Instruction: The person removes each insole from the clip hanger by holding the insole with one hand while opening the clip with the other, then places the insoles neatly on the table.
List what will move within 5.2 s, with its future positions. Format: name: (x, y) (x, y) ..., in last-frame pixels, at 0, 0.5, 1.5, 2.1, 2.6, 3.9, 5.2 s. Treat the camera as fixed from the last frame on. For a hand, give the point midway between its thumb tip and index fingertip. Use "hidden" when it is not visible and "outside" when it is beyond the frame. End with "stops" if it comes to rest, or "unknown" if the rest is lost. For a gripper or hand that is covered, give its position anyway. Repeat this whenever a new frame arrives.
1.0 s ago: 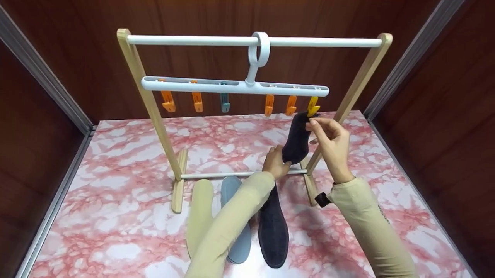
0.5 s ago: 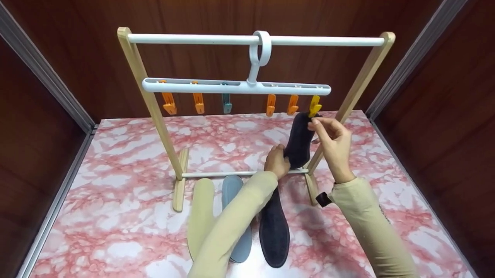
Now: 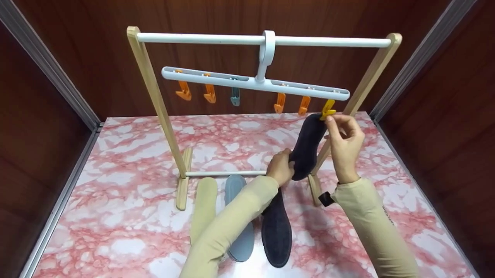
black insole: (307, 147) (308, 149) (309, 159) (300, 168) (289, 185) (280, 218) (276, 221)
left hand: (297, 157) (297, 162) (297, 172) (295, 179) (284, 196) (278, 219) (266, 209)
right hand: (333, 116) (335, 108) (333, 105) (334, 104) (332, 104) (328, 107) (331, 109)

